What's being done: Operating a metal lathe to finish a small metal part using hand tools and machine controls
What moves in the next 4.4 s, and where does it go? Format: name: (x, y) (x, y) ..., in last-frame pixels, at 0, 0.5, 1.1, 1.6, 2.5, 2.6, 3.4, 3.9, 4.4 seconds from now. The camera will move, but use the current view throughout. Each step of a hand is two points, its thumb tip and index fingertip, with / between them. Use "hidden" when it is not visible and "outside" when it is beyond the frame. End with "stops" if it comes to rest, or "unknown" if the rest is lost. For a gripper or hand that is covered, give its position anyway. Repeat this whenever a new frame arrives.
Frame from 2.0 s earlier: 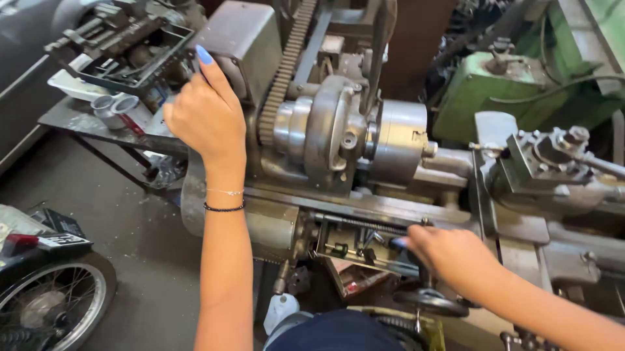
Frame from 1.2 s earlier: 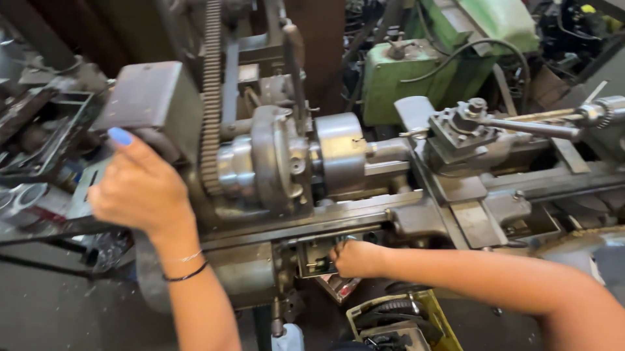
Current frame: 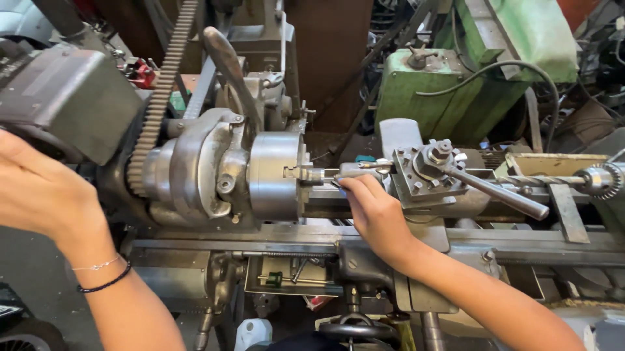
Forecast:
small dark piece of sandpaper: (338, 182) (327, 184) (343, 220) (357, 272) (304, 272) (307, 268) (321, 288) (320, 286) (332, 300)
chrome lathe switch handle: hidden (8, 158) (20, 155) stops
left hand: outside/(30, 179) outside/(29, 178) (264, 222)/(271, 225) (343, 274)/(339, 269) (294, 282)/(296, 261) (298, 281)/(292, 257) (316, 304)/(318, 283) (299, 292)/(305, 285) (314, 305)/(319, 300)
right hand: (350, 193)/(341, 183) (351, 196)/(337, 185) (347, 234)/(352, 206) (359, 286)/(369, 261) (320, 284)/(313, 255) (320, 283)/(320, 258) (334, 299)/(338, 304) (336, 302)/(332, 277) (355, 308)/(351, 292)

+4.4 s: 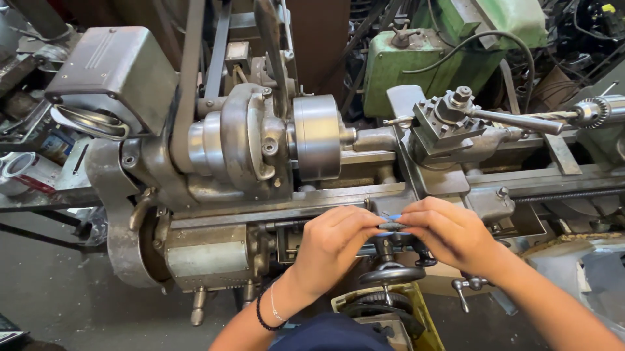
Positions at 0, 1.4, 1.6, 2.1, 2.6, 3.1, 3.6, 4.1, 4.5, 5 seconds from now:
small dark piece of sandpaper: (391, 225) (359, 138) stops
left hand: (378, 228)/(381, 224) (234, 82)/(262, 115) stops
right hand: (410, 231)/(403, 219) (372, 142)/(368, 140) stops

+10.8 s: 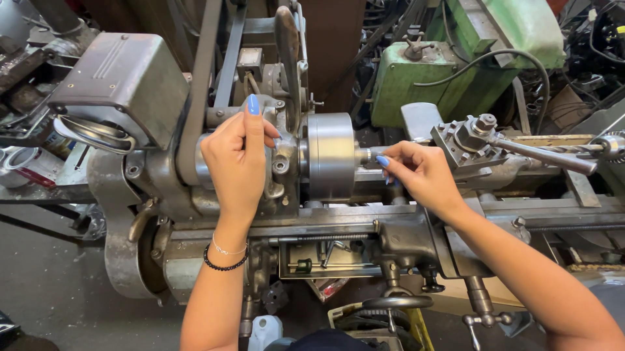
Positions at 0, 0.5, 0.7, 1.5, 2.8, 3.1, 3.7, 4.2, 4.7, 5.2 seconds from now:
small dark piece of sandpaper: (377, 155) (376, 154) (376, 153) (376, 153) (372, 163) (373, 164) (373, 162) (378, 159) (402, 180) (394, 260)
left hand: (252, 105)/(276, 139) (251, 104)/(276, 140) (253, 104)/(277, 139) (254, 105)/(276, 140) (256, 105)/(277, 141) (256, 106)/(277, 141) (255, 105)/(278, 141) (253, 104)/(275, 139) (293, 134)/(300, 141) (398, 274)/(378, 254)
right hand: (383, 162)/(380, 162) (382, 159)/(380, 159) (383, 158)/(381, 158) (380, 156)/(380, 160) (384, 168)/(380, 168) (384, 170)/(381, 170) (384, 170)/(379, 169) (394, 173)/(385, 162) (415, 188)/(411, 184) (414, 274)/(399, 250)

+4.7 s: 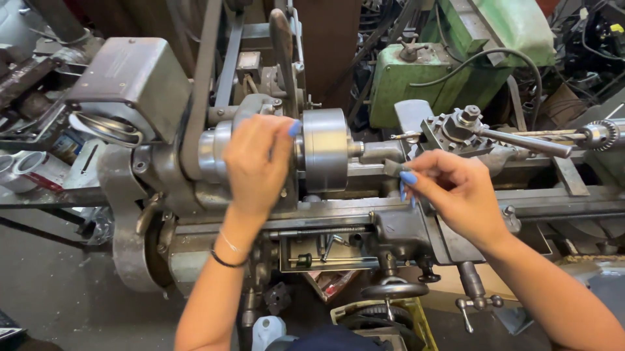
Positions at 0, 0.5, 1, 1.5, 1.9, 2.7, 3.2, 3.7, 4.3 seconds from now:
small dark piece of sandpaper: (394, 169) (387, 242) (408, 308) (384, 203) (370, 144) (368, 149) (367, 153) stops
left hand: (290, 126)/(297, 133) (390, 253)/(371, 236) (394, 317)/(393, 299) (378, 226)/(347, 191) (272, 58)/(277, 105) (267, 39)/(282, 91) stops
right hand: (405, 176)/(402, 172) (406, 256)/(392, 234) (422, 318)/(402, 311) (412, 193)/(406, 189) (389, 155)/(379, 146) (380, 157)/(378, 153) (378, 160)/(375, 157) (376, 160)/(378, 163) (374, 164)/(376, 164)

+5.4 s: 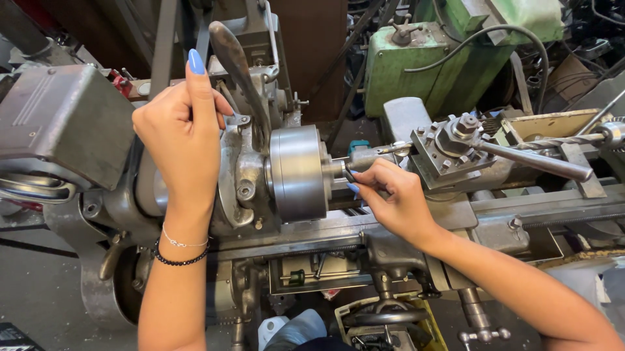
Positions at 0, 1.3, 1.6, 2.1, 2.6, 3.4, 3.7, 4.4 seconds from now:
left hand: (196, 62)/(228, 124) (188, 69)/(219, 125) (189, 70)/(220, 124) (188, 69)/(219, 125) (186, 69)/(218, 125) (186, 69)/(218, 125) (188, 68)/(218, 125) (239, 94)/(224, 142)

